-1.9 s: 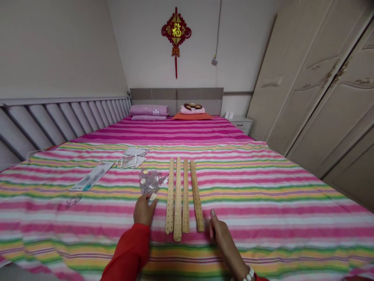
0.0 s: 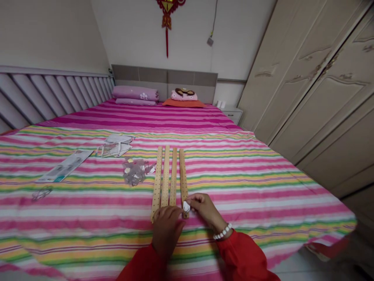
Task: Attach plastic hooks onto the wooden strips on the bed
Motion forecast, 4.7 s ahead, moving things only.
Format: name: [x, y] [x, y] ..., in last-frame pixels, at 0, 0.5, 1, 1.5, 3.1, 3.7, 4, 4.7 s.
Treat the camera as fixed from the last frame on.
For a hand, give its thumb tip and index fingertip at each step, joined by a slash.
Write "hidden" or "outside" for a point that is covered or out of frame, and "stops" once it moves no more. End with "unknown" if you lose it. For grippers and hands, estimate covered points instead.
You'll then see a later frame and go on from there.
white plastic hook: hidden hidden hidden hidden hidden [167, 181] [186, 196] [186, 191]
left hand: [181, 220]/[184, 211] [184, 218]/[185, 208] [184, 216]/[186, 205] [185, 216]/[188, 206] [150, 171]/[153, 171] [166, 179]/[168, 179] [182, 193]/[186, 191] [184, 189]/[184, 187]

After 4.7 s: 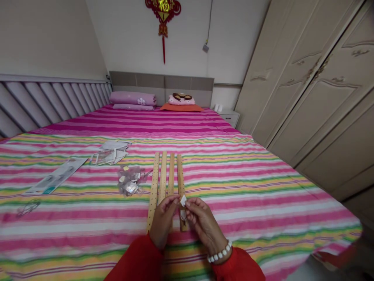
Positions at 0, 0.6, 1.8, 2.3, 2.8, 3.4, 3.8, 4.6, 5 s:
white plastic hook: hidden hidden hidden hidden hidden hidden [132, 175] [180, 184] [182, 186]
left hand: [180, 200]/[181, 196] [183, 195]/[181, 195] [178, 197]/[182, 198] [180, 205]/[185, 197] [178, 207]/[186, 198] [133, 181]/[134, 179] [133, 175]/[133, 174] [181, 183]/[179, 183] [181, 186]/[181, 183]
right hand: [186, 203]/[188, 203] [187, 194]/[189, 199] stops

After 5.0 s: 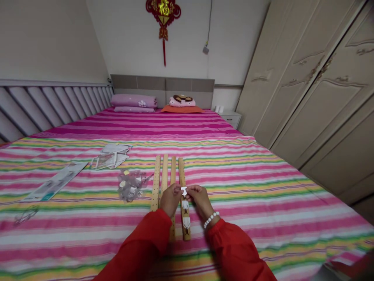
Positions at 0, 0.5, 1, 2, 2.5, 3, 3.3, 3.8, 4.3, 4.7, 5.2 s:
white plastic hook: hidden hidden hidden hidden hidden hidden hidden hidden [136, 178] [140, 181] [140, 186]
left hand: [183, 191]/[183, 188] [181, 192]/[183, 188] [182, 193]/[183, 190] [183, 195]/[185, 190] [163, 181]/[166, 178] unknown
right hand: [186, 189]/[187, 190] [185, 188]/[187, 191] [185, 188]/[188, 190] [184, 189]/[188, 192] [186, 183]/[191, 194] [187, 183]/[191, 194] [188, 183]/[190, 193] [187, 185]/[190, 194] [187, 186]/[190, 194] [161, 184]/[160, 178] [150, 182]/[146, 181]

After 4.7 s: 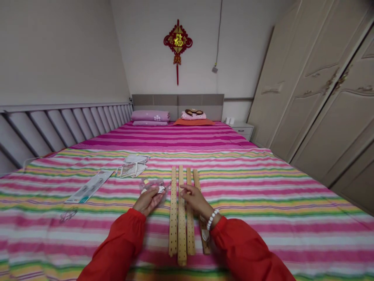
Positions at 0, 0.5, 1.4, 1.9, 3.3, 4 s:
white plastic hook: [161, 190] [162, 194] [160, 196] [160, 195] [165, 192] [199, 188]
left hand: [159, 189]/[158, 187] [160, 192]/[159, 192] [161, 193]/[157, 193] [160, 194]/[157, 194] [164, 195]/[163, 192] [191, 191]/[191, 188]
right hand: [181, 193]/[179, 187] [170, 190]/[166, 190] [169, 194]/[169, 195] [165, 202]/[160, 193] [173, 192]/[171, 190] [199, 183]/[200, 186]

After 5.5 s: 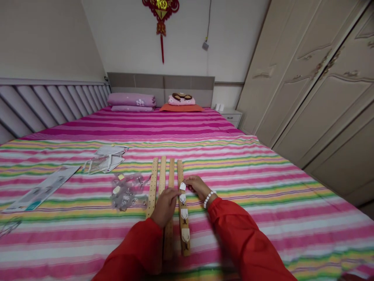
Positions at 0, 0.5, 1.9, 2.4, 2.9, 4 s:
white plastic hook: [183, 186] [182, 184] [183, 185] [183, 185] [183, 186] [189, 237]
left hand: [177, 197]/[184, 195] [176, 194]/[182, 188] [181, 182]/[181, 181] [180, 183]/[182, 182] [179, 184]/[185, 184] [179, 201]/[179, 182]
right hand: [183, 180]/[187, 183] [183, 179]/[185, 181] [184, 183]/[186, 184] [184, 183]/[186, 184] [184, 184]/[187, 185] [185, 189]/[186, 198]

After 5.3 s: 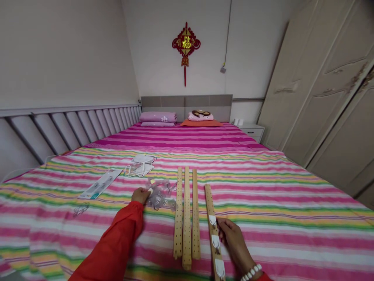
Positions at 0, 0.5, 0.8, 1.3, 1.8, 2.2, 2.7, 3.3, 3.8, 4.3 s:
white plastic hook: [150, 191] [175, 191] [215, 225] [214, 217] [213, 211] [214, 202] [211, 203] [209, 205] stops
left hand: [150, 191]/[148, 194] [173, 193]/[172, 192] [209, 225]/[215, 226] [215, 219]/[210, 210] [217, 208]/[210, 200] [218, 202]/[211, 197] [213, 204]/[210, 200] [209, 204]/[209, 201] [208, 205]/[213, 208] [209, 208]/[211, 208]
right hand: [217, 219]/[215, 223] [219, 213]/[219, 220] [217, 213]/[212, 220] [215, 212]/[215, 204] [217, 208]/[218, 212] [217, 203]/[219, 202] [213, 202]/[215, 204] [211, 202]/[215, 204] [212, 203]/[216, 205] [211, 203]/[214, 207]

